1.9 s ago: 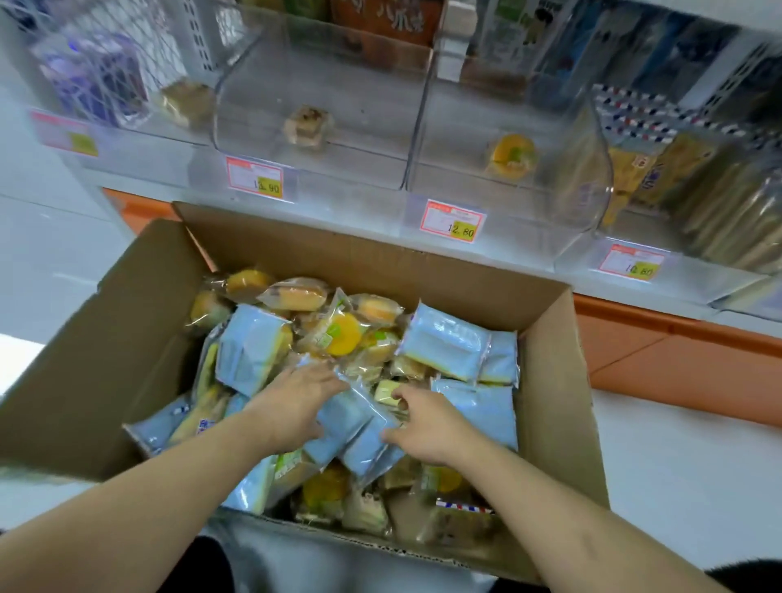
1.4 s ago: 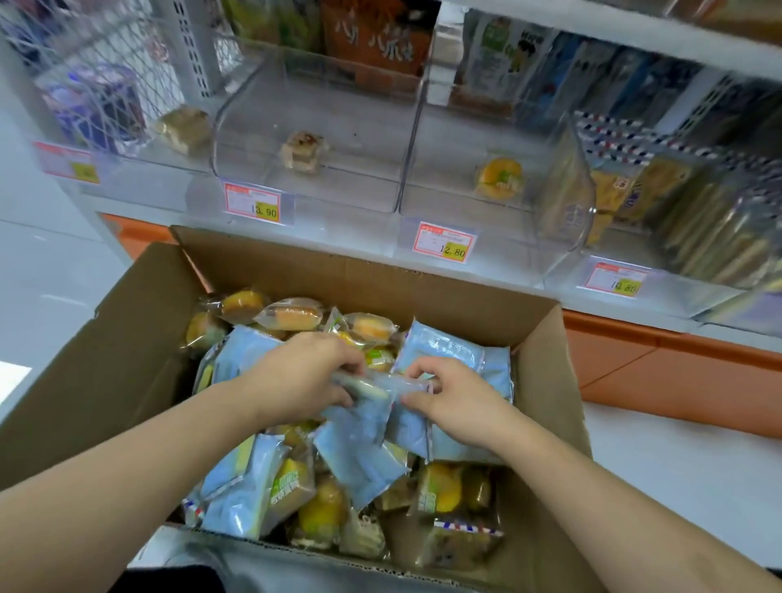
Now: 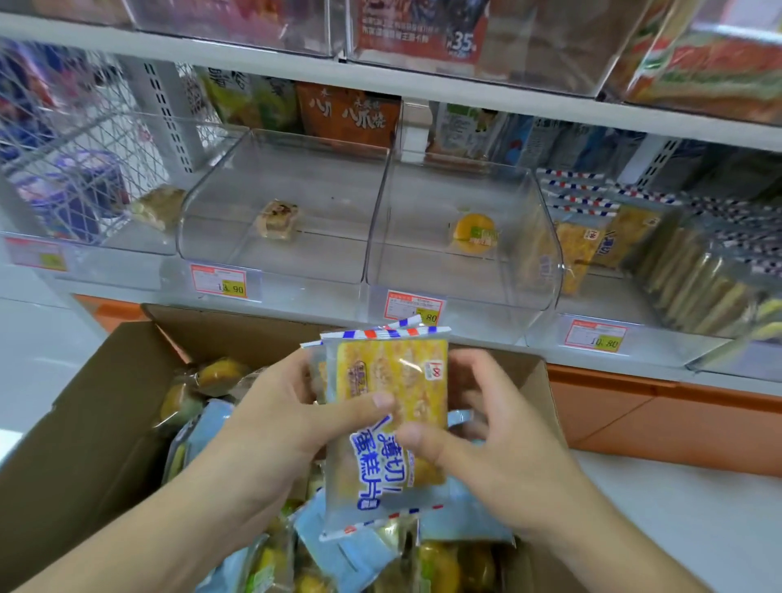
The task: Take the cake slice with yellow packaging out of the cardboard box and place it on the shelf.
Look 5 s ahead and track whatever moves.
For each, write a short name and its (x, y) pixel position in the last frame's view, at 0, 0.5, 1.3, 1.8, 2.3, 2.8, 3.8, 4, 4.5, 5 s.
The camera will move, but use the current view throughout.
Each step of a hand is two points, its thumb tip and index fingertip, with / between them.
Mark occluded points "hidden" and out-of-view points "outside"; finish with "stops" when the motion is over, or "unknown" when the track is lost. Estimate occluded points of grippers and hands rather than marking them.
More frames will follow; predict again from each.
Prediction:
yellow cake slice packet with blue back: (323, 397) (357, 424) (488, 290) (705, 204) (590, 232) (596, 227) hidden hidden hidden hidden
yellow cake slice packet with blue back: (386, 428) (439, 398) (509, 356) (683, 255) (579, 271) stops
yellow cake slice packet with blue back: (422, 416) (422, 416) (422, 416) (422, 416) (422, 416) (422, 416) (420, 417) (419, 436) (385, 460) (339, 442)
yellow cake slice packet with blue back: (464, 514) (464, 514) (464, 514) (464, 514) (464, 514) (464, 514) (464, 514) (464, 514) (464, 514) (446, 516)
left hand: (386, 408)/(377, 370) (383, 361)/(387, 363) (516, 348)/(508, 304) (686, 248)/(692, 213) (577, 239)/(576, 214) (583, 241)/(575, 196) (332, 439)/(338, 404) (319, 426)/(322, 402) (366, 474)/(360, 453) (329, 447)/(308, 444)
right hand: (395, 435)/(420, 370) (442, 392)/(453, 368) (520, 386)/(530, 326) (672, 270)/(703, 231) (573, 271)/(593, 260) (569, 269)/(587, 261) (417, 441)/(433, 383) (415, 452)/(426, 411) (383, 486)/(373, 434) (450, 524)/(434, 468)

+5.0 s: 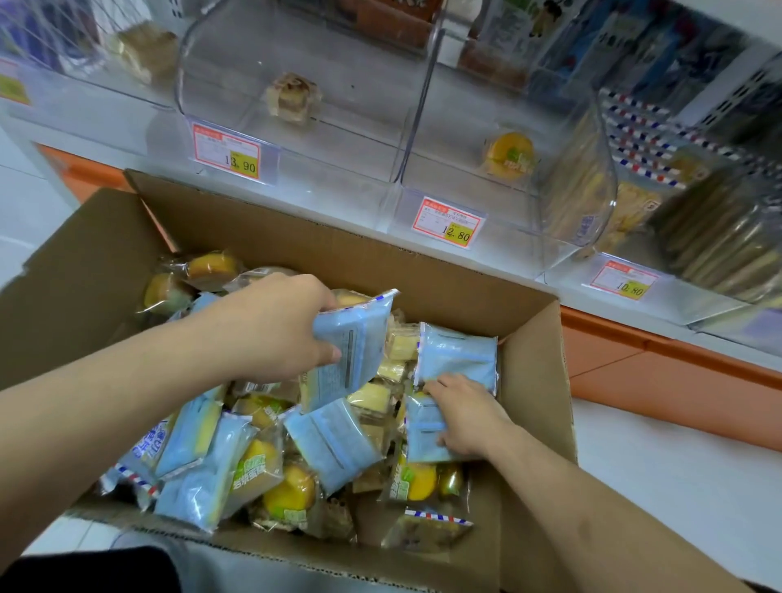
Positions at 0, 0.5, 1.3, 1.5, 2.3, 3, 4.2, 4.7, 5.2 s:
yellow cake slice packet with blue back: (348, 350) (347, 321) (398, 281) (401, 308) (479, 277) (730, 149) hidden hidden hidden
yellow cake slice packet with blue back: (435, 430) (424, 385) (441, 326) (437, 294) (507, 286) (737, 196) (638, 227) stops
yellow cake slice packet with blue back: (332, 444) (332, 444) (332, 444) (332, 444) (332, 444) (332, 444) (332, 444) (325, 437) (344, 414)
left hand: (345, 351)/(326, 345) (343, 323)/(336, 313) (439, 293)/(434, 312) (437, 270)/(435, 301) (468, 260)/(465, 261) (732, 176)/(724, 131) (476, 314)/(469, 279) (322, 349)/(314, 322) (309, 370)/(309, 301)
right hand: (436, 438)/(427, 388) (419, 391)/(419, 360) (456, 304)/(498, 257) (412, 371)/(451, 263) (502, 328)/(493, 277) (699, 206)/(726, 187) (610, 270)/(621, 256) (325, 447)/(347, 420) (357, 419)/(350, 397)

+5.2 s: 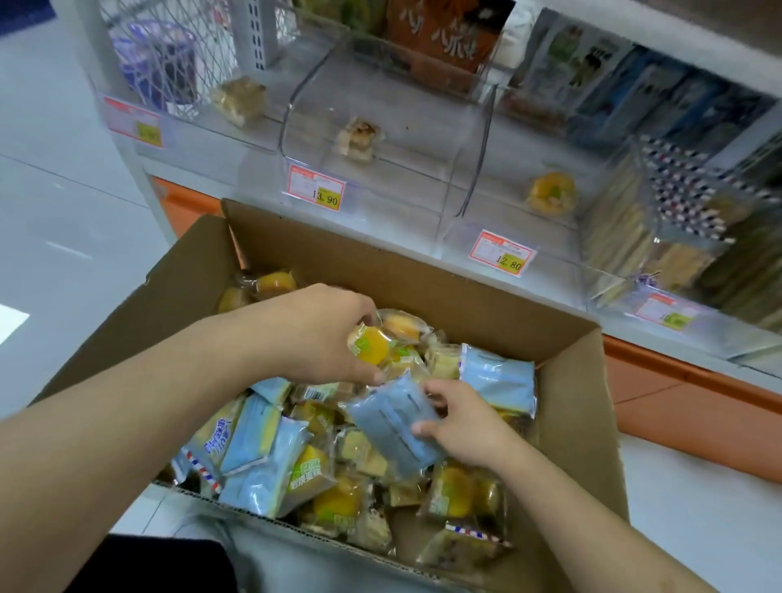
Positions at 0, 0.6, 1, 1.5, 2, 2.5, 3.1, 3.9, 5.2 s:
yellow cake slice packet with blue back: (396, 424) (399, 351) (407, 334) (460, 323) (460, 303) (570, 319) (515, 294) outside (739, 220)
yellow cake slice packet with blue back: (499, 379) (484, 374) (479, 375) (494, 338) (485, 315) (530, 315) (561, 312) outside (716, 242)
left hand: (387, 377)/(382, 318) (391, 355)/(387, 348) (401, 338)/(399, 332) (490, 306)/(496, 335) (498, 301)/(494, 308) (526, 296)/(513, 317) (524, 292)/(505, 279) outside (689, 249)/(719, 200)
right hand: (412, 428)/(406, 408) (466, 399)/(487, 343) (465, 404)/(475, 359) (466, 374)/(486, 293) (524, 378)/(510, 269) (563, 350)/(531, 302) (579, 314)/(572, 292) outside (742, 231)/outside

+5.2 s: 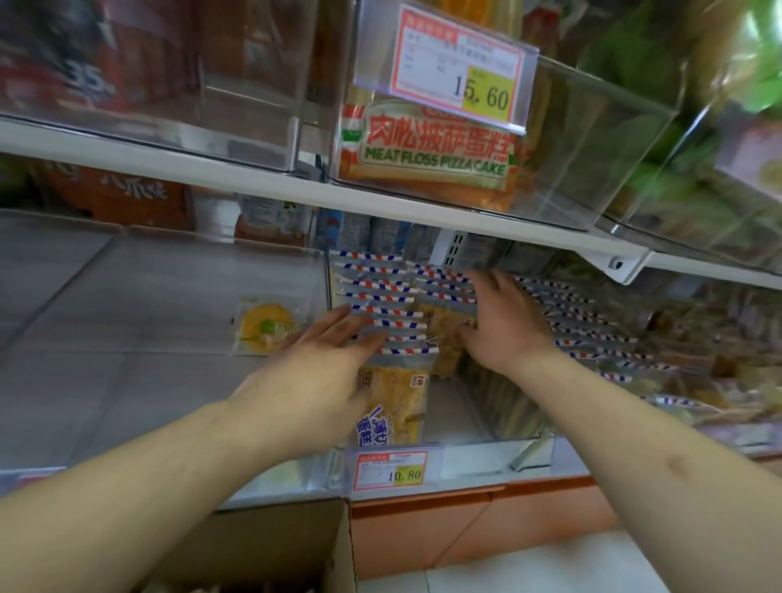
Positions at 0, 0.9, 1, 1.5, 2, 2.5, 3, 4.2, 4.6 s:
yellow cake slice packet with blue back: (445, 336) hidden hidden hidden hidden hidden hidden (343, 413) (343, 413)
right hand: (452, 324)/(467, 262) outside outside outside outside outside outside outside outside

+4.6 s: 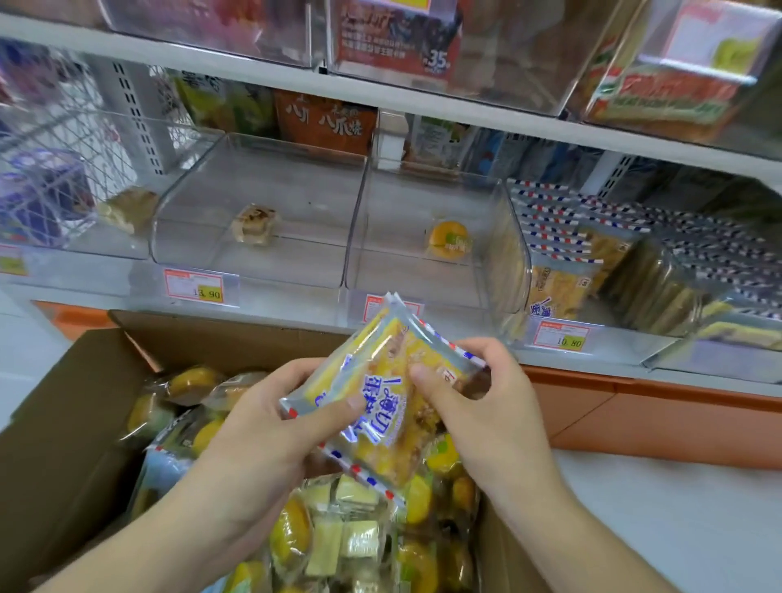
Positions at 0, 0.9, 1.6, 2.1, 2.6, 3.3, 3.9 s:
yellow cake slice packet with blue back: (336, 379) (631, 247) (609, 239) hidden hidden hidden hidden
yellow cake slice packet with blue back: (397, 397) (688, 277) (616, 262) (604, 270) (617, 273) stops
left hand: (363, 409)/(358, 379) (644, 281)/(656, 239) (566, 281)/(567, 232) (562, 282)/(564, 234) (442, 360)/(443, 305) (140, 432)/(150, 415) (137, 432)/(143, 423)
right hand: (410, 367)/(443, 352) (683, 281)/(707, 249) (623, 252)/(615, 215) (612, 267)/(626, 197) (558, 344)/(566, 311) (200, 582)/(212, 548) (199, 579)/(191, 570)

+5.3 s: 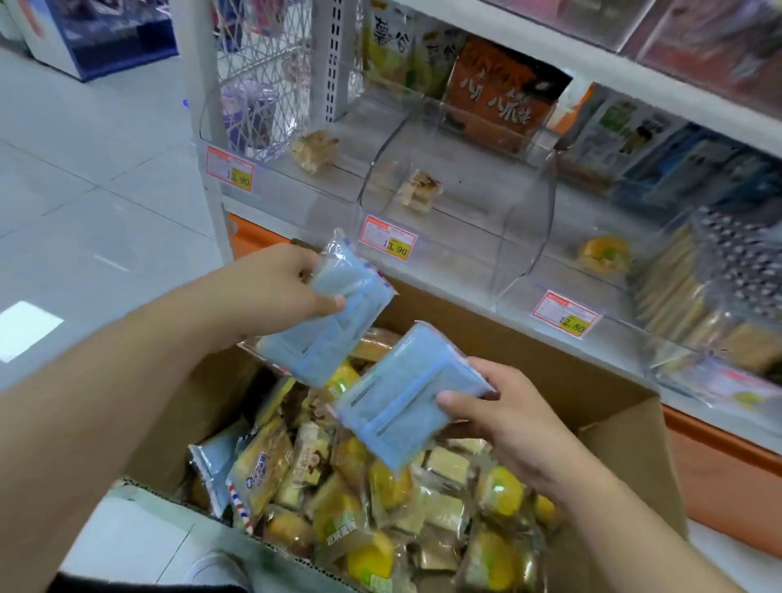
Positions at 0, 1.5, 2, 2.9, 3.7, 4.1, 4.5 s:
yellow cake slice packet with blue back: (409, 394) (583, 386) (635, 380) (580, 402) outside outside outside
yellow cake slice packet with blue back: (324, 314) (531, 369) (536, 357) (535, 395) (761, 387) outside outside
left hand: (352, 302)/(342, 299) (601, 412)/(599, 404) (569, 364)/(585, 354) (644, 371)/(593, 372) outside outside (774, 352)/outside
right hand: (437, 401)/(431, 384) (613, 402)/(602, 378) (667, 393)/(659, 373) (615, 408)/(612, 376) outside outside outside

